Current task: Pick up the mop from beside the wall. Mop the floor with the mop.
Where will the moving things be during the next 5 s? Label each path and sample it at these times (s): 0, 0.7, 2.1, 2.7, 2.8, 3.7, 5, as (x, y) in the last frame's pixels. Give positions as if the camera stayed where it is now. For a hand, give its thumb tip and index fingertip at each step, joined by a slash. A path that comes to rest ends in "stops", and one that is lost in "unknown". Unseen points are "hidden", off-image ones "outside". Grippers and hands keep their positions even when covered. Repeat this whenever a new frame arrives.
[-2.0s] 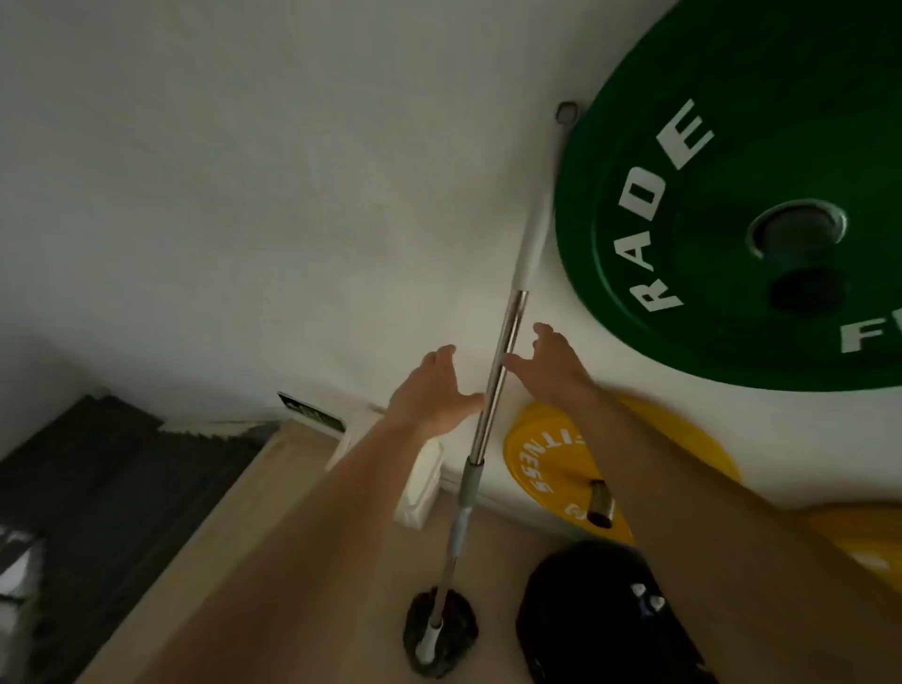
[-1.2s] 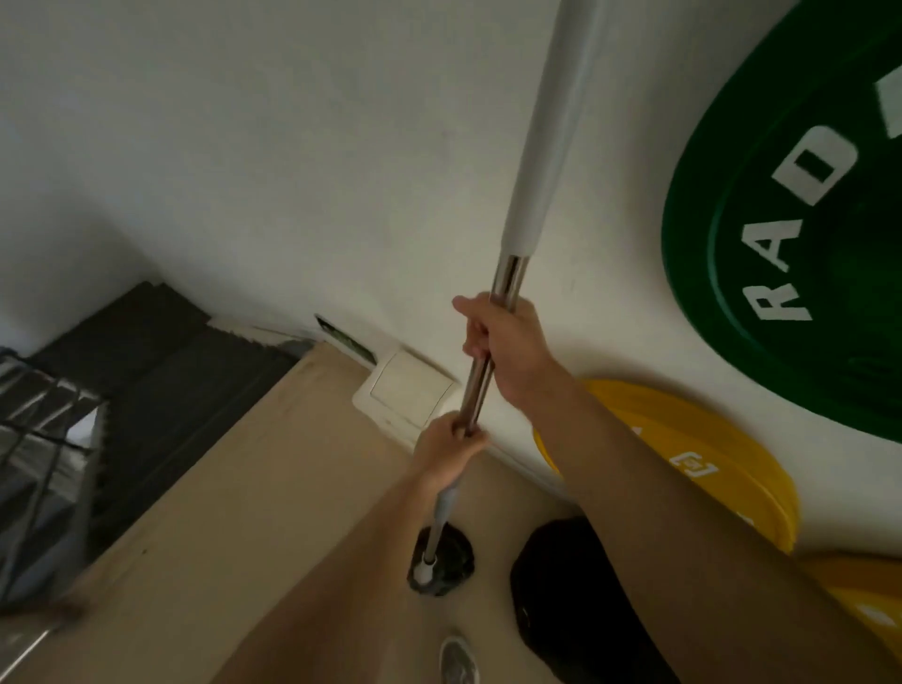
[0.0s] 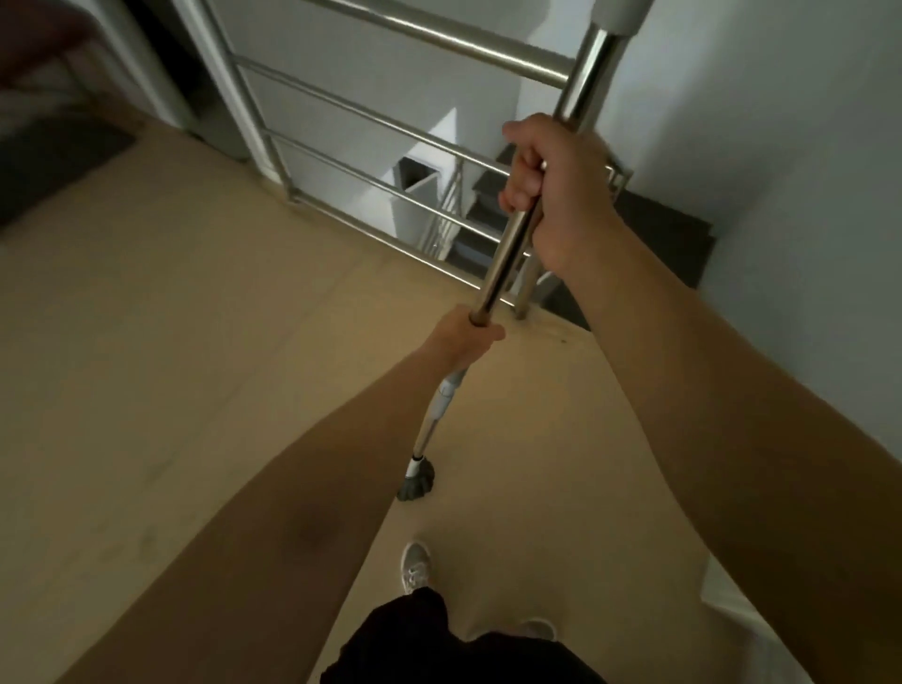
mop with metal handle and dark string head: (485, 309) (237, 368) (361, 516) (186, 541) (154, 553) (319, 509) (112, 588)
left hand: (502, 335)/(483, 343) (221, 385)/(232, 376) (339, 502)/(354, 506) (152, 533)/(164, 533) (118, 546)/(133, 545) (297, 499)/(309, 501) (83, 584)/(88, 587)
right hand: (497, 141)/(539, 164) (164, 300)/(181, 307) (382, 530)/(391, 530) (166, 551)/(177, 555) (130, 552)/(140, 567) (319, 506)/(337, 518) (78, 599)/(101, 609)

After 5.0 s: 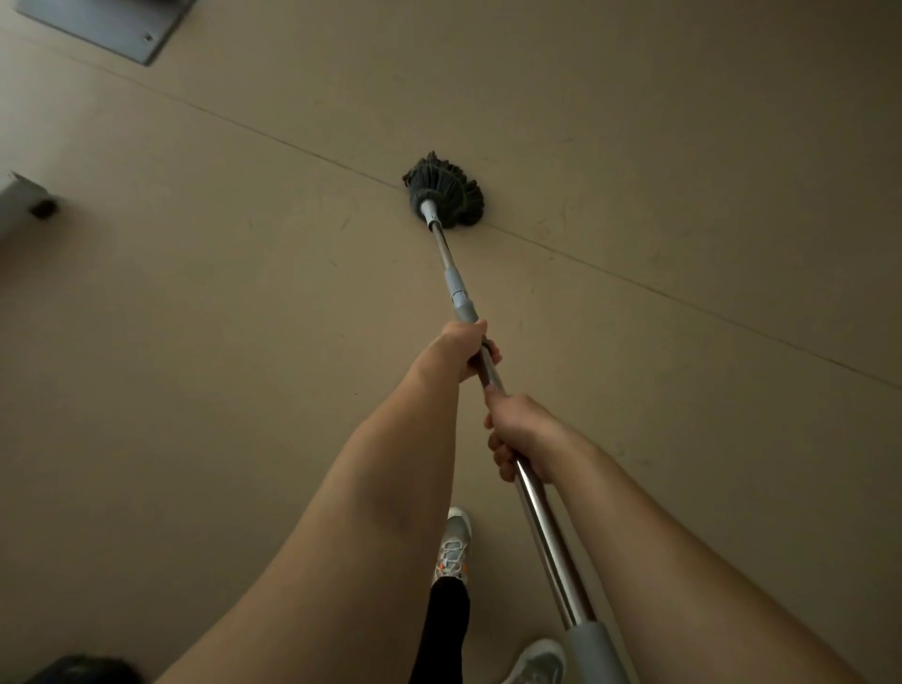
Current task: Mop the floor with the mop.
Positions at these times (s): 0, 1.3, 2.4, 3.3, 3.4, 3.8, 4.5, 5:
mop with metal handle and dark string head: (482, 360) outside (492, 514) outside outside (831, 645) (630, 478) outside
left hand: (486, 328)/(486, 339) outside (481, 453)/(481, 462) outside outside (803, 571)/(799, 582) (633, 429)/(615, 428) outside
right hand: (490, 383)/(483, 426) outside (491, 530)/(498, 551) outside outside (852, 673)/(825, 676) (630, 484)/(630, 517) outside

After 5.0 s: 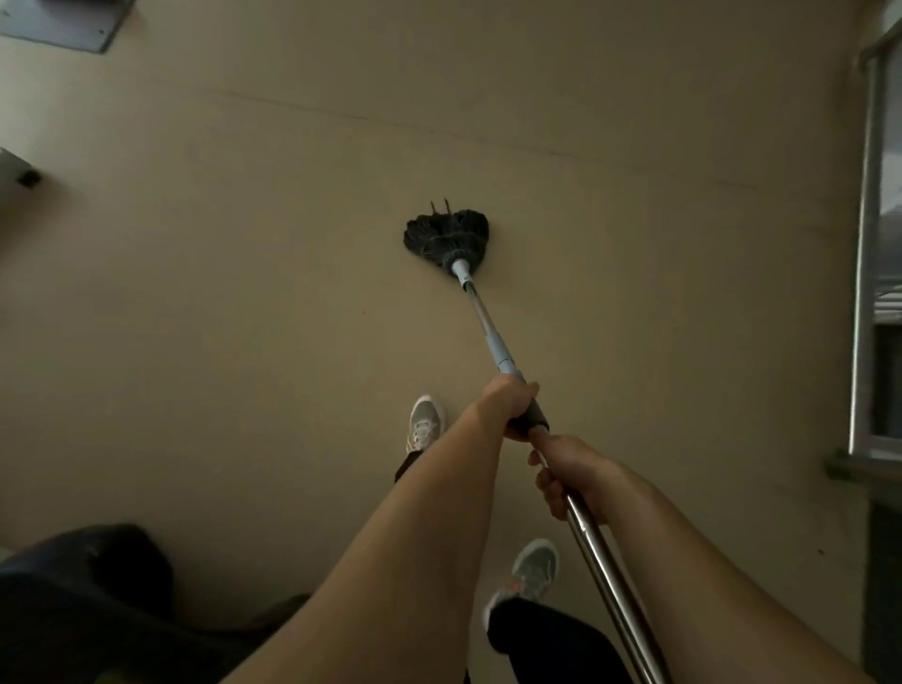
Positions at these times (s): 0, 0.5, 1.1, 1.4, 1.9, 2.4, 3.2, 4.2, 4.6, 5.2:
mop with metal handle and dark string head: (540, 433) (639, 673) (427, 380) (350, 311) (449, 400) outside (536, 351) (376, 59) (300, 86) (236, 101)
left hand: (540, 388)/(526, 400) (624, 603)/(598, 599) (424, 347)/(412, 354) (348, 281)/(338, 293) (445, 359)/(431, 358) (749, 645)/(693, 588) (538, 326)/(523, 322) (382, 53)/(376, 68) (304, 79)/(302, 100) (238, 97)/(234, 104)
right hand: (532, 430)/(535, 463) outside (412, 377)/(420, 410) (340, 306)/(345, 331) (439, 391)/(445, 429) outside (517, 335)/(518, 369) (357, 37)/(360, 48) (279, 63)/(287, 85) (219, 91)/(220, 98)

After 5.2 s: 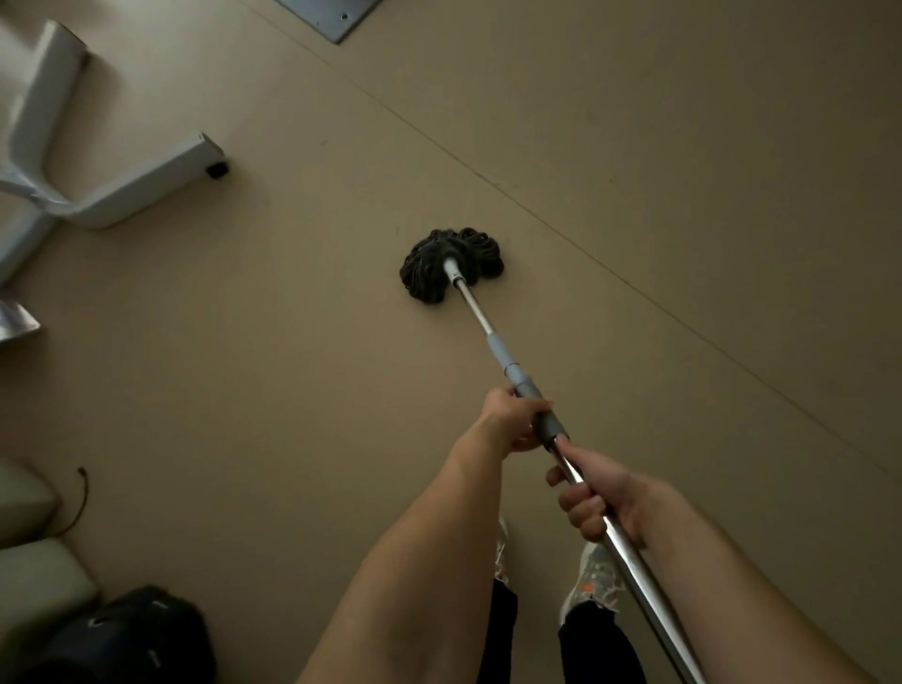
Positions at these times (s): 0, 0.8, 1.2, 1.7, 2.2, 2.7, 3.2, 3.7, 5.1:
mop with metal handle and dark string head: (560, 444) (573, 535) (517, 456) (559, 654) outside outside (434, 666) outside (868, 643)
left hand: (554, 408)/(538, 398) (567, 495)/(538, 463) (512, 420)/(500, 407) (551, 597)/(540, 583) outside outside (434, 611)/(424, 619) outside (866, 593)/(829, 578)
right hand: (549, 438)/(558, 480) (569, 534)/(576, 593) (512, 449)/(515, 501) (555, 657)/outside outside outside (417, 670)/outside outside (893, 655)/outside

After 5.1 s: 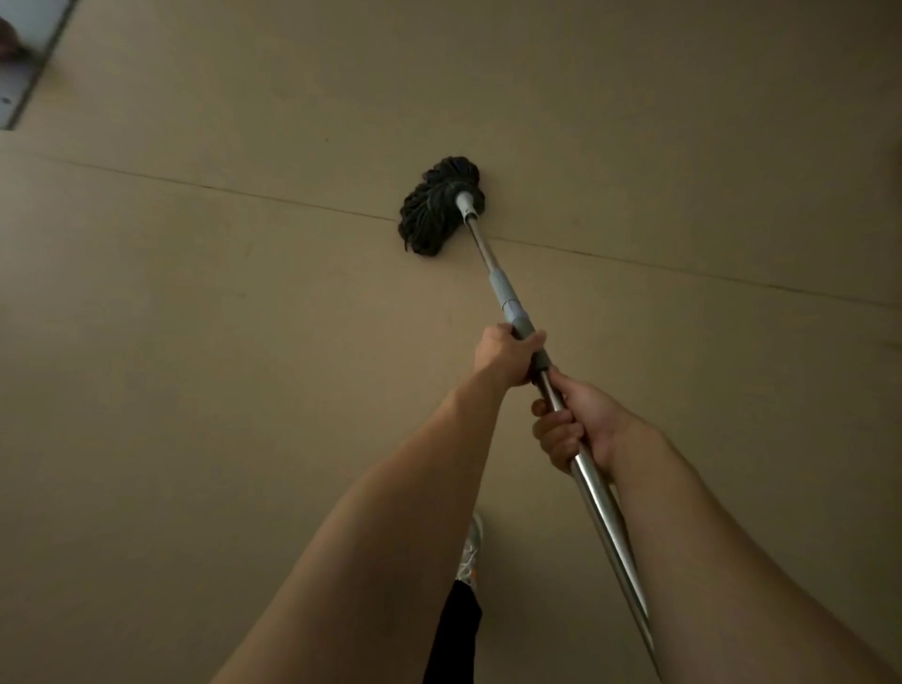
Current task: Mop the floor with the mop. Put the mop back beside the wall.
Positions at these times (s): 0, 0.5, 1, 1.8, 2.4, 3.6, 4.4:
mop with metal handle and dark string head: (543, 372) (617, 538) outside (650, 398) (695, 569) outside hidden
left hand: (542, 335)/(527, 344) (614, 482)/(579, 475) (716, 681)/(662, 647) (657, 363)/(630, 362) (681, 516)/(654, 521) (566, 629)/(533, 601) outside
right hand: (541, 365)/(550, 410) (627, 533)/(631, 598) outside (662, 392)/(649, 426) (701, 556)/(728, 644) outside unknown

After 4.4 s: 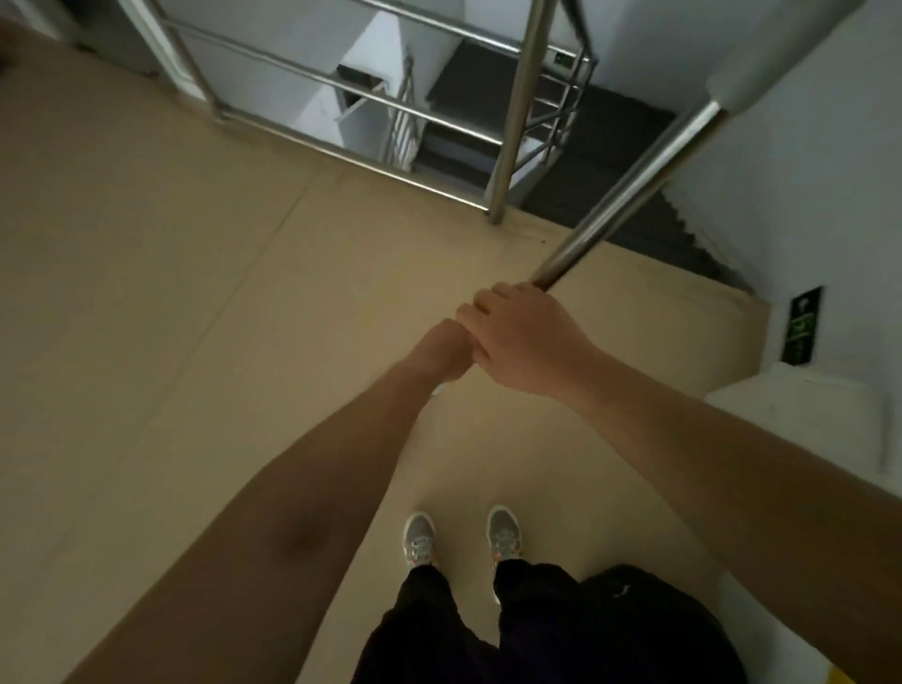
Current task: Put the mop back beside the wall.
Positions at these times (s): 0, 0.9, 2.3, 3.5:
mop with metal handle and dark string head: (510, 310) outside outside outside
left hand: (468, 344)/(468, 336) outside outside outside
right hand: (476, 343)/(471, 325) (884, 373)/(879, 382) outside outside

